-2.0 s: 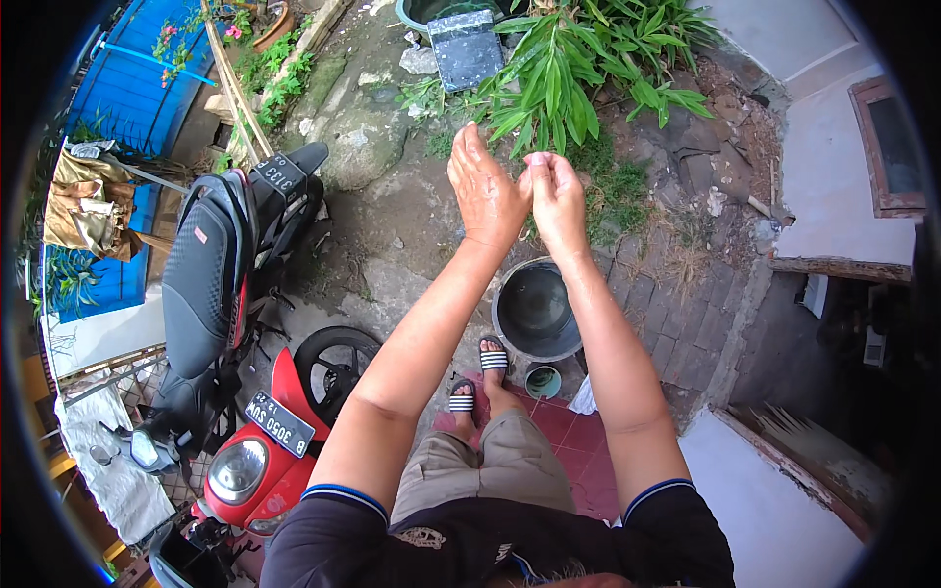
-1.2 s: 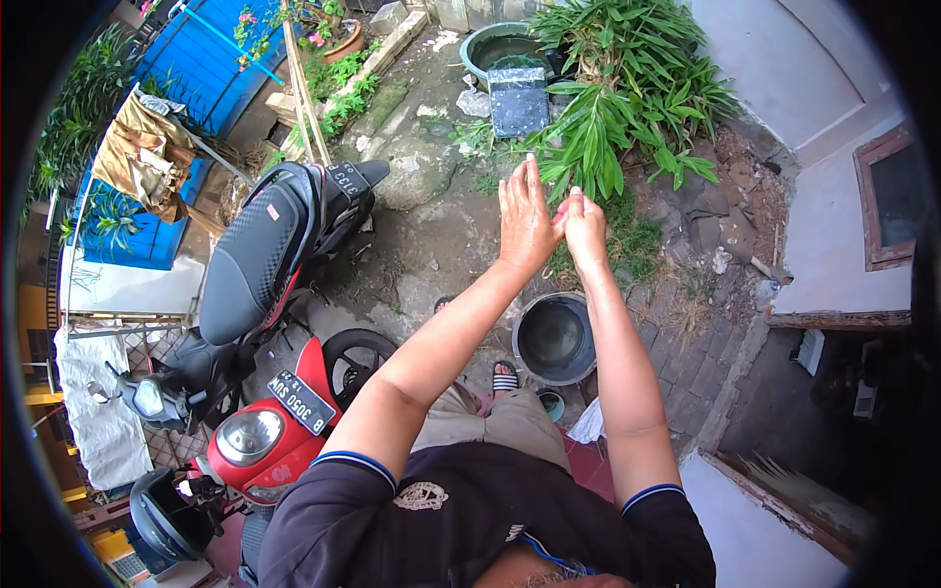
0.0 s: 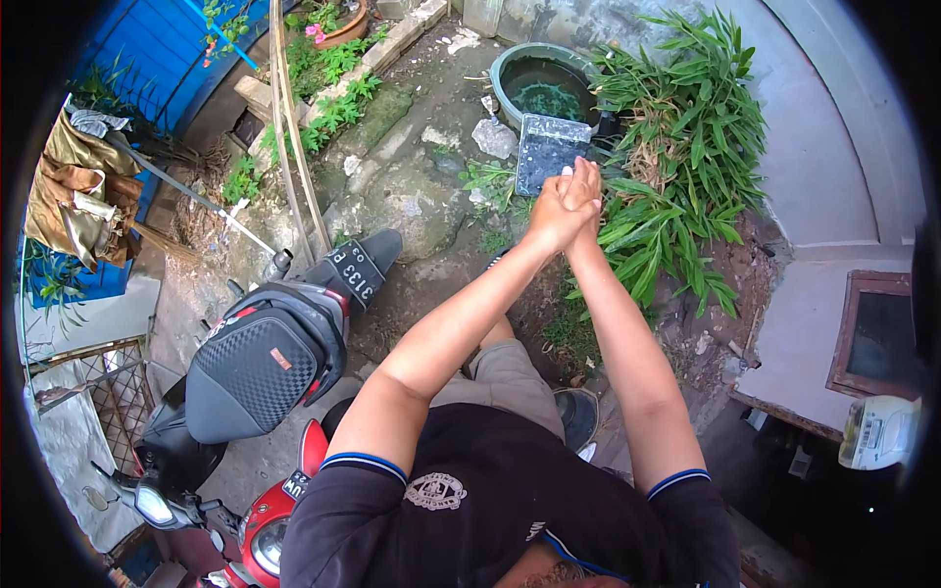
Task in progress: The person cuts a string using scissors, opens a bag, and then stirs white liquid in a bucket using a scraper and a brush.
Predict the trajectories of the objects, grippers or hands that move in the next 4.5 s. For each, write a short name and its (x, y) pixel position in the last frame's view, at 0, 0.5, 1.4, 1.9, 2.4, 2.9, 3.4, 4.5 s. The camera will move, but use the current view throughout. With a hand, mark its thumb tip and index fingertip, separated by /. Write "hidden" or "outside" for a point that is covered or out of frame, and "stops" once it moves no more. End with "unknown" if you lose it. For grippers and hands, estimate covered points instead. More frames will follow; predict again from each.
left hand: (598, 204)/(564, 182) (566, 76)/(584, 85) (507, 75)/(503, 77) (461, 73)/(465, 81) (517, 26)/(533, 34) (585, 37)/(605, 45) (650, 136)/(640, 134) (633, 294)/(627, 295)
right hand: (561, 177)/(573, 166) (570, 98)/(605, 81) (548, 95)/(541, 97) (537, 125)/(533, 124) (518, 23)/(518, 27) (589, 45)/(598, 54) (631, 138)/(654, 135) (658, 251)/(668, 258)

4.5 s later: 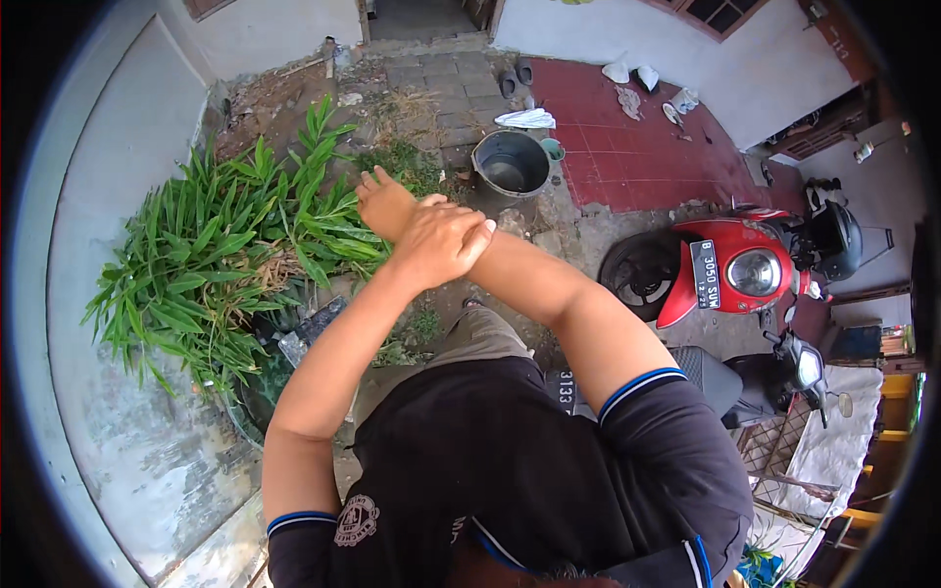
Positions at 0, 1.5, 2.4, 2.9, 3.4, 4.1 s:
left hand: (479, 226)/(471, 225) (675, 149)/(675, 152) (573, 116)/(567, 121) (539, 136)/(536, 139) (524, 136)/(528, 142) (516, 117)/(513, 122)
right hand: (372, 215)/(367, 202) (677, 144)/(668, 147) (649, 140)/(650, 141) (660, 178)/(657, 180) (642, 178)/(640, 181) (633, 167)/(632, 171)

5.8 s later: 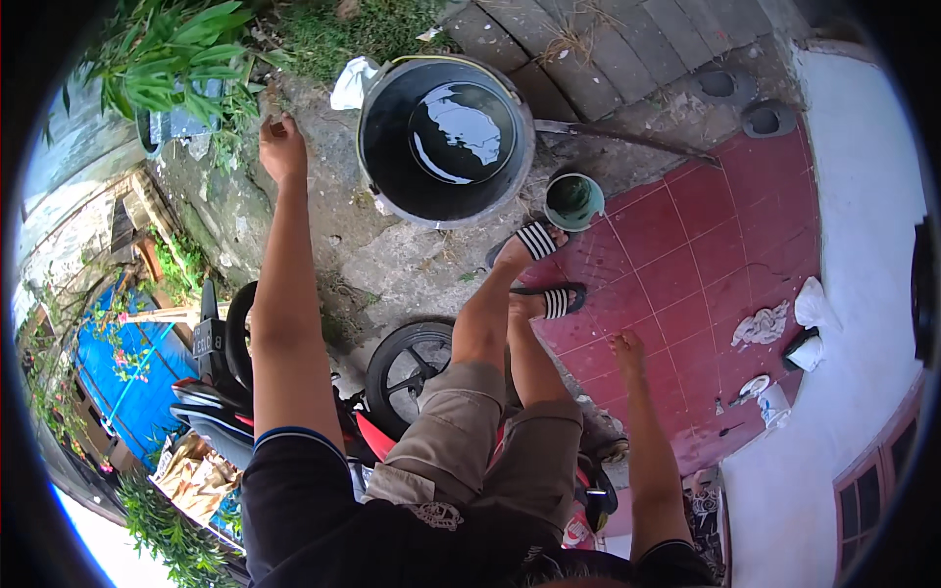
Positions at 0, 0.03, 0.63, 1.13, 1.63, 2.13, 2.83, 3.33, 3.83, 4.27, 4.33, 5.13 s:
long dark wooden stick: (625, 137) (625, 137) (624, 120) (633, 119) (655, 343) (653, 464) (647, 504) (667, 518) (673, 523) stops
left hand: (296, 116)/(276, 118) (302, 99)/(285, 99) (591, 133)/(600, 106) (606, 122)/(619, 108) (652, 339)/(679, 330) (681, 452)/(706, 445) (710, 405)/(708, 390) (731, 395)/(728, 378) (762, 408)/(759, 393) (761, 407)/(758, 393) (761, 404)/(763, 389) (721, 477)/(728, 460)
right hand: (617, 332)/(614, 332) (614, 334)/(612, 333) (593, 390)/(590, 387) (555, 404)/(551, 399) (635, 418)/(636, 403) (682, 486)/(680, 477) (664, 528)/(661, 522) (688, 535)/(687, 529) (695, 541)/(692, 535) (687, 546)/(683, 540) stops

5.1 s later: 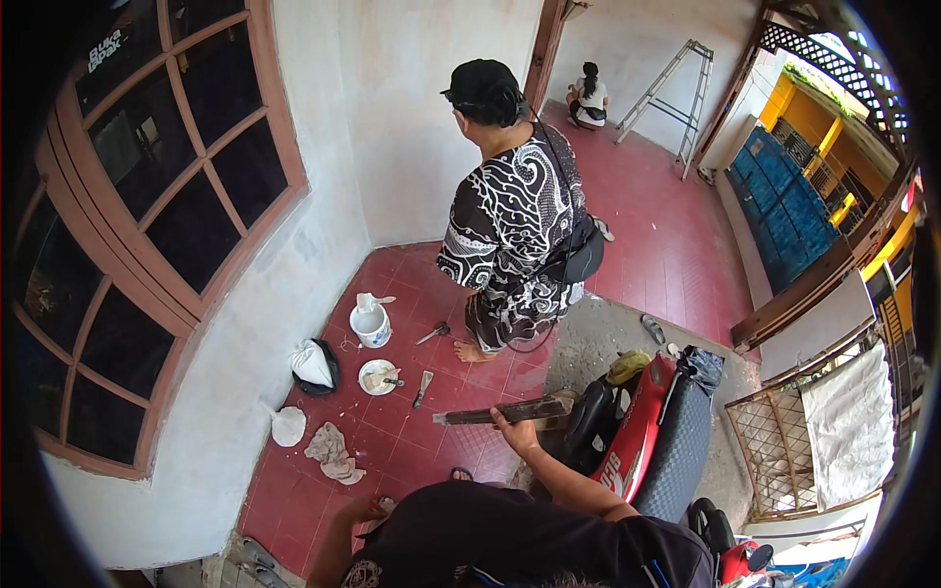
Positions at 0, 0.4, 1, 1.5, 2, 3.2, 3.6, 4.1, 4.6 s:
long dark wooden stick: (504, 413) (502, 395) (442, 312) (439, 287) (446, 284) (386, 293) (376, 301) stops
paint-covered wide brush: (370, 301) (370, 301) (370, 301) (370, 301) (370, 304) (333, 329) stops
left hand: (384, 518)/(381, 497) (394, 515)/(395, 503) (395, 498)/(405, 497) (373, 368)/(372, 369) (386, 304)/(386, 297) (328, 327)/(322, 328) stops
right hand: (494, 409)/(495, 412) (494, 391)/(496, 392) (437, 306)/(442, 310) (438, 278)/(442, 282) (448, 274)/(452, 274) (379, 296)/(382, 294) (367, 309)/(370, 308) stops

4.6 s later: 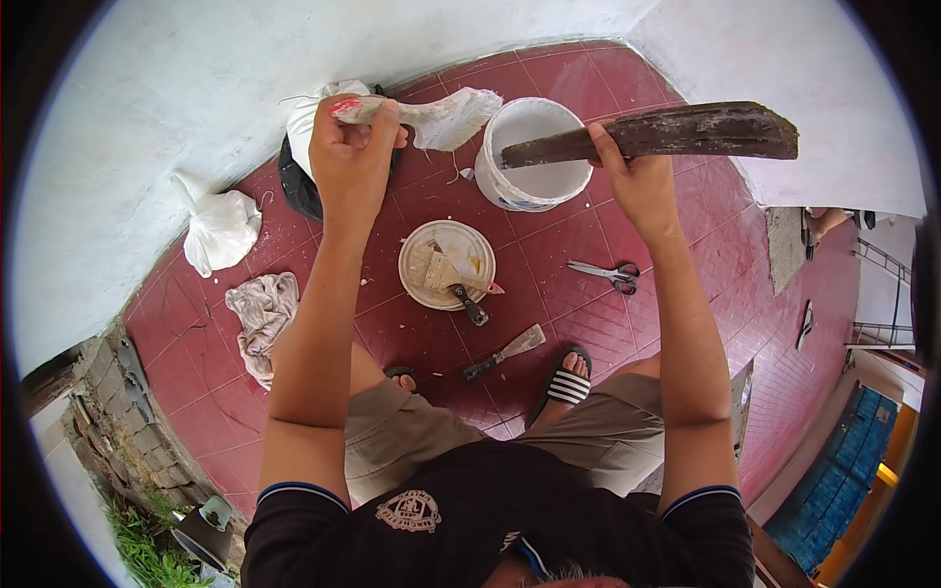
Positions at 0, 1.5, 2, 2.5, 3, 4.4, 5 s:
long dark wooden stick: (635, 137) (652, 133) (659, 132) (656, 133) (657, 134) (639, 141) (634, 142)
left hand: (392, 103)/(374, 102) (381, 102)/(367, 102) (383, 100)/(373, 102) (386, 101)/(373, 102) (382, 100)/(370, 102) (408, 106)/(398, 105) (400, 103)/(388, 106)
right hand: (596, 131)/(593, 134) (609, 129)/(612, 128) (618, 131)/(621, 128) (617, 134)/(621, 136) (619, 137)/(622, 138) (596, 135)/(600, 131) (591, 137)/(592, 131)

